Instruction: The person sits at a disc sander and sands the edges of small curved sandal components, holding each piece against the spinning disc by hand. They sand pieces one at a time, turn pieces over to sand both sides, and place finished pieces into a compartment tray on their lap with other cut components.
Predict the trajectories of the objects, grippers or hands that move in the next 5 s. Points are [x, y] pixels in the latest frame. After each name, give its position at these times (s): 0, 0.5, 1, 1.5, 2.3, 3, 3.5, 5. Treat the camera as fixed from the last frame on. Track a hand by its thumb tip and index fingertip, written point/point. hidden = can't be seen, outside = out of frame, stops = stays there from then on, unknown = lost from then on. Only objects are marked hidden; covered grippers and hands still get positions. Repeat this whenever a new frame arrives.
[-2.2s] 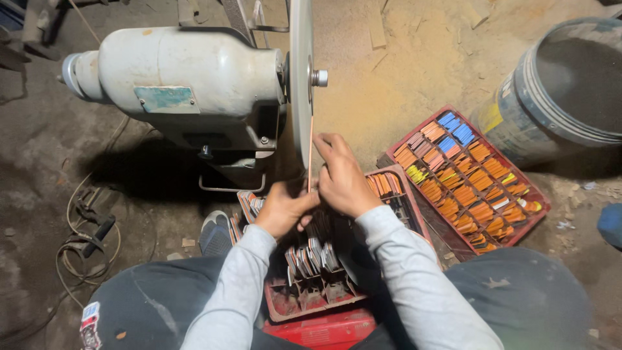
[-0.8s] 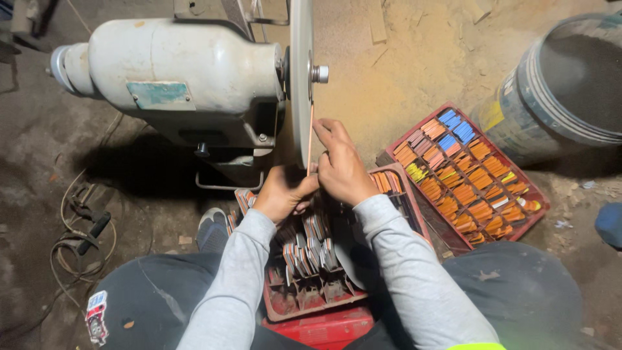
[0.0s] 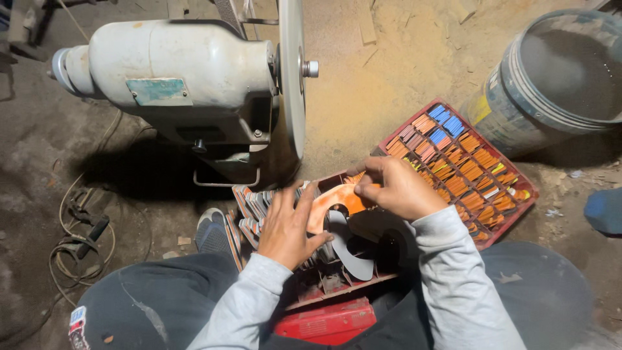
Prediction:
orange curved sandal piece: [332, 197] [316, 164] [304, 144] [306, 194] [304, 170] [304, 150] [299, 197] [308, 168]
left hand: [328, 236]/[311, 187] [328, 214]/[311, 177] [318, 185]/[313, 164] [310, 238]/[291, 201] [323, 217]/[315, 189] [319, 194]/[313, 172] [304, 243]/[290, 202] [324, 215]/[308, 183]
right hand: [359, 190]/[353, 177] [335, 145]/[325, 147] [323, 152]/[304, 124] [336, 195]/[317, 191] [324, 174]/[307, 154] [320, 152]/[303, 130] [324, 199]/[304, 190] [325, 164]/[312, 151]

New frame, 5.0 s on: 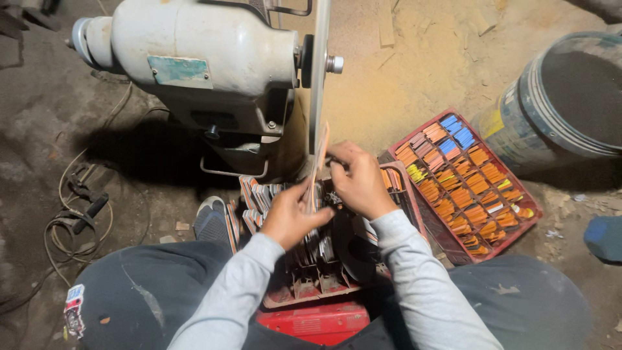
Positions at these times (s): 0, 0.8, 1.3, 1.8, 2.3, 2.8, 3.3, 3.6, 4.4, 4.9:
orange curved sandal piece: [319, 165] [332, 195] [336, 180] [317, 145] [319, 194] [318, 138] [314, 161] [321, 181] [313, 161] [318, 180]
left hand: [330, 214]/[317, 180] [323, 232]/[309, 193] [334, 224]/[324, 189] [320, 190]/[320, 172] [306, 234]/[302, 206] [322, 183]/[321, 166] [317, 214]/[316, 188] [312, 223]/[305, 193] [311, 212]/[315, 197] [310, 225]/[306, 190]
right hand: [338, 164]/[325, 149] [347, 199]/[331, 184] [343, 171]/[344, 174] [333, 158]/[321, 135] [343, 196]/[328, 190] [336, 145]/[325, 121] [331, 177]/[320, 152] [344, 186]/[328, 170] [327, 184]/[319, 152] [341, 186]/[325, 163]

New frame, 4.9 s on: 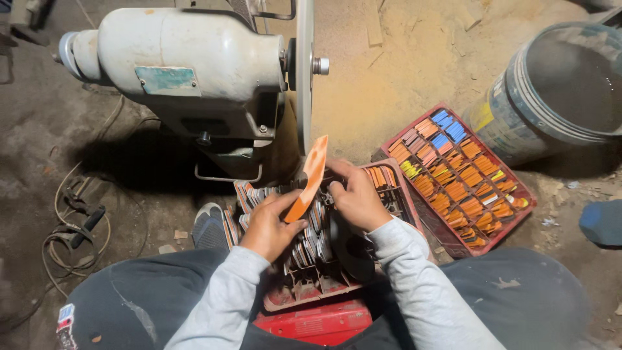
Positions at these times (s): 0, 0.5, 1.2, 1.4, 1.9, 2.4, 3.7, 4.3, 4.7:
orange curved sandal piece: [312, 181] [308, 168] [328, 214] [321, 220] [315, 157] [309, 154] [304, 197] [310, 162] [309, 185]
left hand: [306, 226]/[300, 191] [314, 223]/[313, 193] [333, 255]/[321, 226] [315, 243]/[307, 198] [320, 191]/[313, 178] [310, 194]/[315, 186] [307, 233]/[298, 211] [312, 197]/[320, 190] [312, 227]/[300, 200]
right hand: [334, 186]/[318, 163] [326, 176]/[312, 148] [338, 213]/[327, 186] [340, 207]/[331, 192] [339, 158]/[325, 144] [329, 166]/[311, 146] [332, 195]/[318, 188] [328, 164]/[311, 147] [341, 182]/[325, 178]

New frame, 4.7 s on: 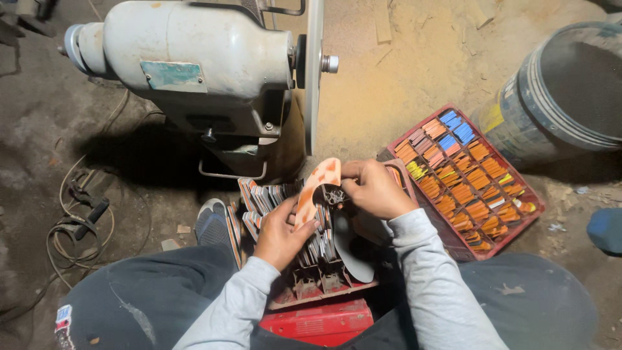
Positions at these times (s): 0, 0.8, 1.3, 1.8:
orange curved sandal piece: [314, 185] [311, 189] [316, 151] [320, 197]
left hand: [315, 226]/[304, 199] [314, 217]/[318, 202] [319, 190]/[321, 177] [292, 225]/[288, 191]
right hand: [346, 183]/[330, 178] [333, 185]/[316, 174] [338, 156]/[325, 142] [361, 187]/[341, 183]

